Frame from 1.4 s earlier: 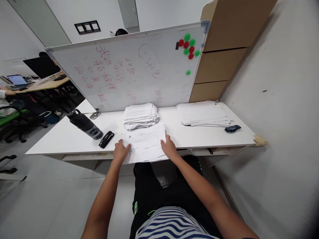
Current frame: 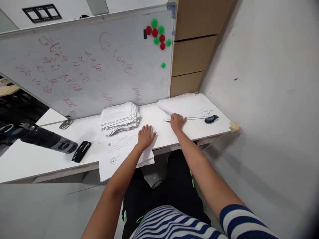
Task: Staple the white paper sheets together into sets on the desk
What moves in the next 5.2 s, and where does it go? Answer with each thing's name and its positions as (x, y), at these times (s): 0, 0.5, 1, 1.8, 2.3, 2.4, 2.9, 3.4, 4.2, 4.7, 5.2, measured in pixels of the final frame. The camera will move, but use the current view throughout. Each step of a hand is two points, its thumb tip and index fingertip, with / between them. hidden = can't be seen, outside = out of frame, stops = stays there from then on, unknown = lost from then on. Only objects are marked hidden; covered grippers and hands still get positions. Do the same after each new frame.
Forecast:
blank white paper set: (182, 107) (183, 106) (181, 107) (161, 142) (159, 148) (159, 148) (159, 157) (126, 140) (124, 152) (146, 165) (146, 166)
left hand: (155, 133)/(151, 127) (156, 132)/(152, 126) (166, 112)/(167, 113) (148, 163)/(148, 158) (142, 164)/(145, 159) (143, 162)/(146, 160) (144, 170)/(145, 166) (111, 163)/(113, 160) (107, 161)/(108, 159) (104, 165)/(104, 164) (90, 149)/(83, 147)
right hand: (173, 116)/(171, 115) (174, 114)/(173, 115) (170, 116)/(168, 116) (148, 168)/(148, 156) (151, 173)/(150, 160) (151, 175)/(149, 162) (182, 150)/(181, 148) (159, 141)/(159, 135) (154, 145)/(153, 142) (168, 163)/(168, 160) (168, 166)/(168, 163)

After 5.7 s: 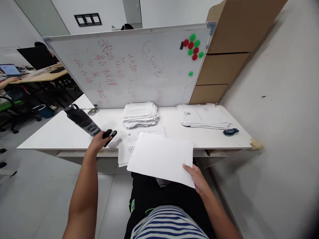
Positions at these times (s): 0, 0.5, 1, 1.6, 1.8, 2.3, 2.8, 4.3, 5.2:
black stapler: (108, 137) (136, 139) (139, 139) (140, 139) (139, 139) (137, 139) (138, 139) (106, 138) (106, 136)
blank white paper set: (161, 158) (166, 156) (166, 158) (164, 157) (164, 157) (163, 159) (162, 158) (141, 143) (142, 145)
left hand: (112, 137)/(109, 135) (137, 141)/(138, 139) (140, 142)/(142, 139) (148, 128)/(146, 130) (150, 124)/(150, 128) (154, 130)/(153, 129) (150, 125)/(151, 126) (108, 139)/(104, 137) (110, 136)/(103, 136)
right hand: (183, 164)/(181, 162) (186, 164)/(185, 162) (186, 164)/(184, 162) (185, 163)/(182, 161) (185, 163)/(182, 161) (184, 164)/(182, 163) (186, 167)/(182, 166) (162, 139)/(164, 134) (191, 122)/(189, 122)

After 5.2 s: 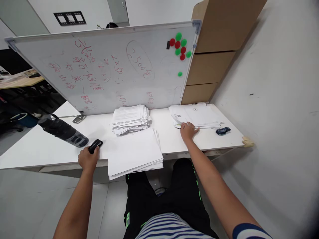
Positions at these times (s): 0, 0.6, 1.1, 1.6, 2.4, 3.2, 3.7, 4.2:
paper set with QR code and seal: (195, 115) (194, 115) (195, 115) (192, 114) (157, 153) (168, 160) (149, 134) (141, 137)
left hand: (98, 146)/(91, 147) (98, 147)/(90, 147) (98, 146)/(90, 147) (97, 147)/(89, 148) (144, 161)/(147, 155) (149, 166)/(151, 163) (136, 148)/(133, 144) (127, 146)/(127, 146)
right hand: (184, 125)/(182, 124) (181, 123)/(182, 123) (182, 124)/(183, 120) (181, 121)/(180, 121) (151, 183)/(148, 165) (193, 157)/(193, 152) (175, 140)/(174, 133) (163, 142)/(163, 139)

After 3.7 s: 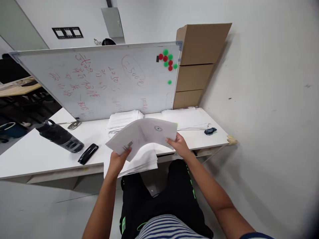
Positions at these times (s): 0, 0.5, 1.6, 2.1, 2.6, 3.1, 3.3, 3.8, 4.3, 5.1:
black stapler: (88, 154) (88, 154) (88, 154) (88, 154) (91, 151) (129, 150) (135, 148) (137, 148) (137, 146) (137, 145)
paper set with QR code and seal: (144, 135) (136, 139) (149, 166) (158, 172) (167, 169) (166, 163) (169, 164) (167, 165) (163, 165) (163, 166)
left hand: (131, 148)/(129, 146) (123, 147)/(123, 148) (128, 168)/(127, 169) (109, 158)/(108, 159) (93, 152)/(87, 153) (129, 151)/(127, 147) (135, 150)/(134, 146) (137, 150)/(136, 146) (136, 148)/(138, 144) (148, 135)/(147, 137)
right hand: (166, 139)/(166, 134) (157, 142)/(157, 140) (169, 163)/(167, 158) (177, 170)/(175, 168) (185, 174)/(184, 171) (185, 169)/(184, 165) (187, 170)/(186, 167) (185, 170)/(184, 167) (180, 168)/(178, 166) (179, 170)/(177, 169)

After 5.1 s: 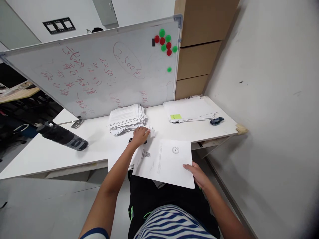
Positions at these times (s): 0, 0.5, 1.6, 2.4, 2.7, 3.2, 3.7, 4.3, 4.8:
black stapler: (138, 141) (137, 141) (142, 141) (138, 140) (138, 140) (138, 140) (102, 156) (80, 200) (94, 148)
paper set with QR code and seal: (165, 161) (165, 162) (162, 159) (181, 151) (180, 153) (179, 154) (164, 152) (135, 151) (134, 151)
left hand: (148, 130)/(148, 132) (149, 132)/(150, 133) (139, 129)/(142, 127) (138, 142)/(136, 138) (138, 142)/(136, 138) (137, 140)/(135, 138) (104, 155)/(102, 156) (83, 198)/(83, 201) (97, 148)/(92, 150)
right hand: (183, 164)/(181, 162) (183, 165)/(181, 163) (181, 169)/(179, 168) (203, 161)/(201, 159) (202, 163)/(200, 161) (198, 163)/(197, 162) (183, 156)/(181, 155) (159, 142)/(163, 136) (172, 121)/(176, 115)

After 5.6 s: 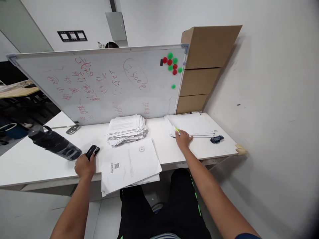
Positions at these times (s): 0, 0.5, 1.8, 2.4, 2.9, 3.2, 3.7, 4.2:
black stapler: (91, 153) (91, 153) (91, 153) (90, 153) (90, 154) (90, 153) (90, 154) (85, 158)
paper set with yellow-green sticky note: (189, 124) (189, 124) (189, 125) (187, 124) (186, 124) (187, 124) (188, 125) (181, 129)
left hand: (94, 153)/(88, 156) (94, 153)/(88, 157) (94, 153)/(88, 155) (93, 154)/(86, 155) (92, 154)/(85, 155) (93, 154)/(85, 155) (92, 154)/(85, 155) (104, 151)/(96, 145)
right hand: (178, 132)/(178, 131) (179, 132)/(177, 132) (177, 134)/(178, 131) (180, 132)/(178, 132) (179, 132)/(178, 132) (178, 133)/(177, 132) (176, 134)/(176, 132) (177, 133)/(176, 138)

